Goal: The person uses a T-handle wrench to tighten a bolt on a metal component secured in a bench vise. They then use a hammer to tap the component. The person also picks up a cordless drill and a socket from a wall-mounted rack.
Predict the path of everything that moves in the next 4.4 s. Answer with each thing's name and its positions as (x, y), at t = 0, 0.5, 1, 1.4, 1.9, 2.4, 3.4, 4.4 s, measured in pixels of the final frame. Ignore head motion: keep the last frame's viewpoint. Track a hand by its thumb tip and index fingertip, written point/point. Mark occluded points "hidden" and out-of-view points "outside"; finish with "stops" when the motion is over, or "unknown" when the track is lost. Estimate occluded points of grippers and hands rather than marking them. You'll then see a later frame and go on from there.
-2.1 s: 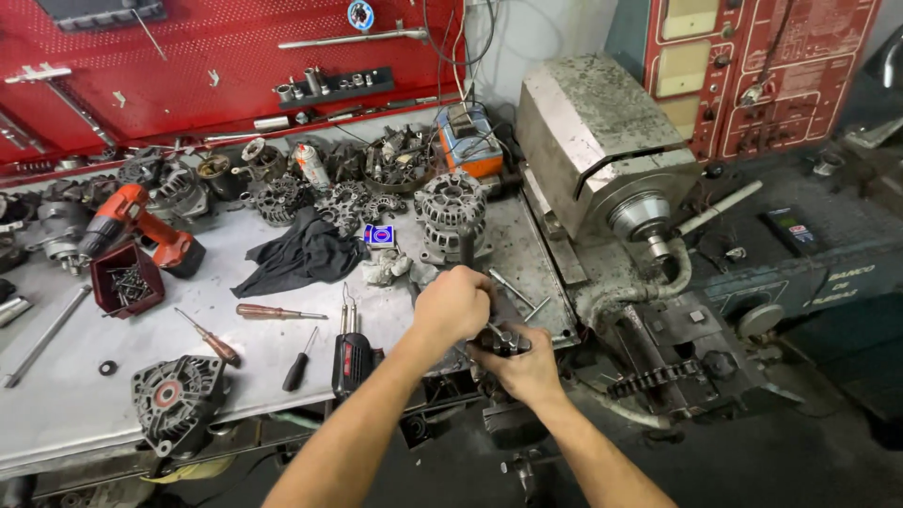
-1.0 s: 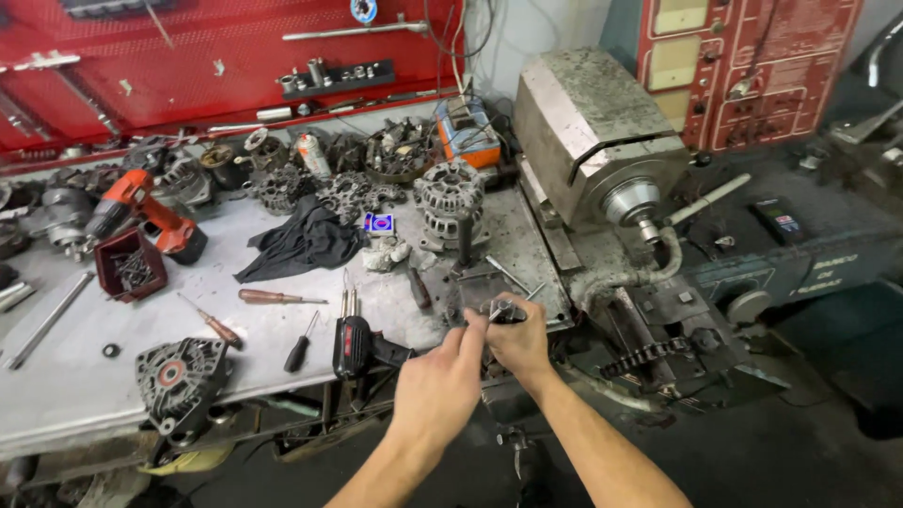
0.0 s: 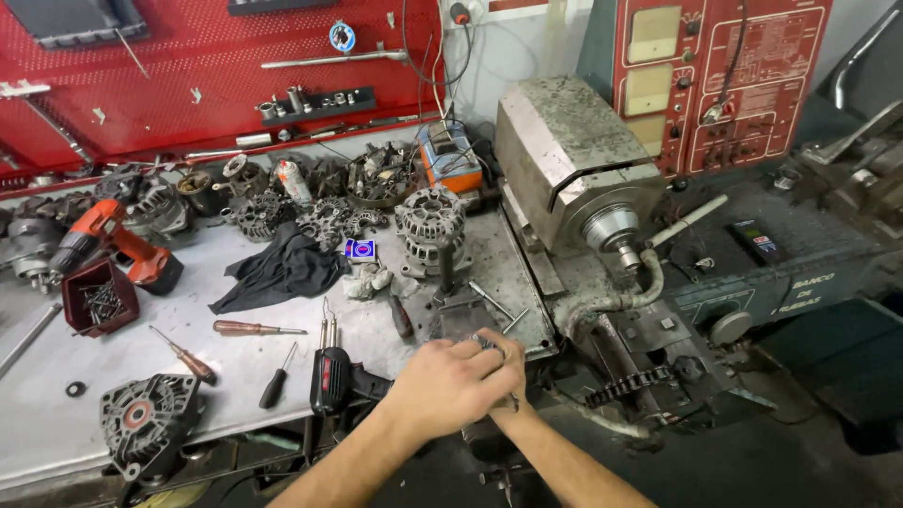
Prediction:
metal bearing puller with T-handle: (487, 349) (481, 360) (479, 352) (481, 344) (528, 362) (479, 353) (499, 356) (512, 348)
left hand: (493, 389)/(496, 373) (492, 311)/(494, 298) (429, 363)/(414, 365) (517, 398)/(492, 385) (517, 384)/(522, 362) (451, 332)/(453, 305) (499, 321)/(508, 289) (492, 334)/(474, 301)
right hand: (457, 366)/(476, 350) (460, 375)/(449, 351) (461, 369)/(448, 358) (449, 351)/(464, 341) (464, 372)/(470, 346) (454, 368)/(455, 358) (470, 378)/(486, 337) (488, 370)/(498, 345)

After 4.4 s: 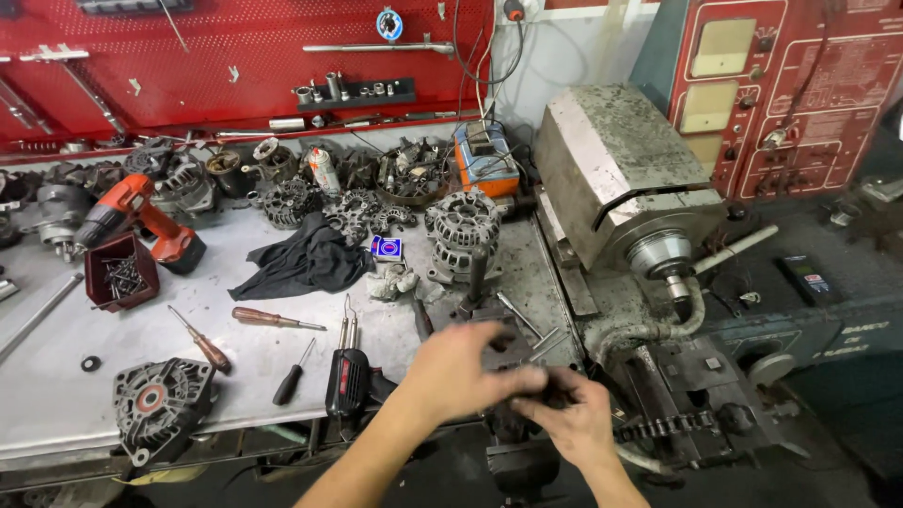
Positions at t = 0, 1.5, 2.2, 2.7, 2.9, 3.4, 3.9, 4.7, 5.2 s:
metal bearing puller with T-handle: (547, 391) (509, 394) (508, 389) (505, 388) (505, 390) (509, 386) (462, 306) (270, 381) (262, 361)
left hand: (533, 381)/(514, 339) (484, 398)/(489, 385) (483, 401)/(482, 387) (486, 413)/(480, 405) (493, 419)/(488, 409) (516, 412)/(503, 370) (466, 316)/(468, 304) (279, 376)/(275, 377) (268, 356)/(256, 362)
right hand: (517, 407)/(528, 380) (531, 386)/(525, 377) (533, 386)/(527, 373) (534, 402)/(532, 388) (536, 398)/(539, 384) (535, 400)/(531, 386) (568, 334)/(556, 328) (581, 368)/(572, 361) unknown

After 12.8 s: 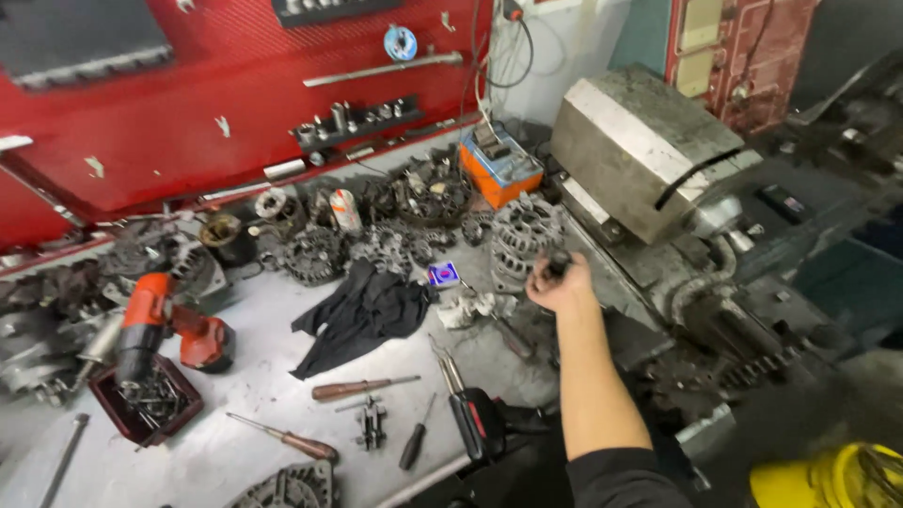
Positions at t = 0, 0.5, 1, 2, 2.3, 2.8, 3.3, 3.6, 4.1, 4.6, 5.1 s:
hammer with dark handle: (556, 268) (643, 323) outside outside outside outside outside outside outside outside outside
large black-handled screwdriver: hidden hidden hidden (747, 457) (741, 458) (745, 461) (750, 448) (734, 438) stops
right hand: (571, 254)/(547, 252) (629, 390)/(608, 364) outside outside outside outside outside outside outside outside outside

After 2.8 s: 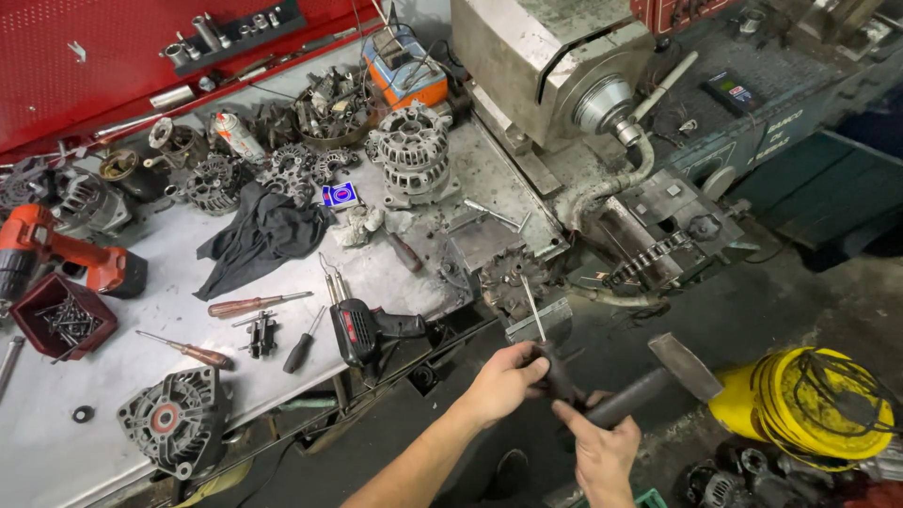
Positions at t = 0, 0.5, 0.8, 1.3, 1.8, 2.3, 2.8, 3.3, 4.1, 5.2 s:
hammer with dark handle: (638, 394) (656, 387) (646, 390) (564, 496) (543, 491) (544, 484) (533, 484) (549, 485) (546, 459) (555, 464)
large black-handled screwdriver: (545, 346) (543, 333) (537, 327) (533, 333) (535, 335) (535, 330) (531, 331) (535, 325) (537, 318) (537, 318)
left hand: (544, 362)/(554, 360) (565, 391)/(577, 369) (559, 401)/(563, 385) (535, 402)/(548, 392) (533, 401)/(548, 393) (538, 405)/(552, 394) (539, 404)/(553, 391) (544, 396)/(557, 380) (550, 389)/(562, 375) (543, 396)/(556, 379)
right hand: (561, 407)/(587, 404) (573, 401)/(589, 393) (582, 413)/(591, 411) (548, 496)/(551, 485) (533, 501)/(522, 505) (530, 482)/(520, 500) (529, 475)/(523, 495) (547, 473)/(542, 488) (538, 462)/(536, 475) (546, 463)/(546, 465)

